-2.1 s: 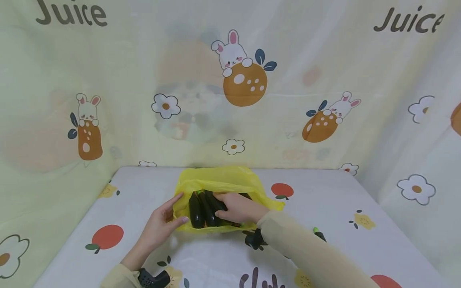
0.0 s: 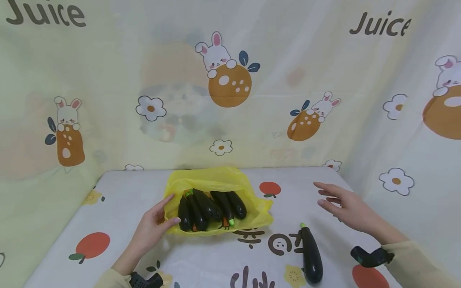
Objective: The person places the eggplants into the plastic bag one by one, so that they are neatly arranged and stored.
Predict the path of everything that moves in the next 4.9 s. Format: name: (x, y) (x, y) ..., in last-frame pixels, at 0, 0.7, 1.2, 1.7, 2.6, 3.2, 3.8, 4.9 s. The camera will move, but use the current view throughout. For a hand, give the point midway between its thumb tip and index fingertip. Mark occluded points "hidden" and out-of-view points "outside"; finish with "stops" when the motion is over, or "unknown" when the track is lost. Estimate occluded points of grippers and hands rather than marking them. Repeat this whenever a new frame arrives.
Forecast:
dark purple eggplant with green stem: (311, 254) (311, 254) (312, 257) (311, 256) (259, 225) (228, 212) (218, 205) (218, 203)
right hand: (318, 192) (319, 232) (310, 240) (310, 240) (275, 216) (242, 204) (224, 195) (235, 198)

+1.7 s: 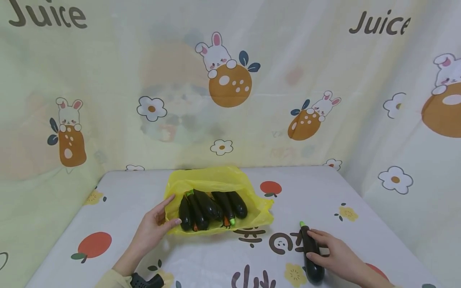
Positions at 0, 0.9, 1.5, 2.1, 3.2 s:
dark purple eggplant with green stem: (311, 253) (260, 222) (229, 210) (218, 203) (219, 201)
right hand: (311, 239) (276, 215) (243, 204) (224, 195) (236, 198)

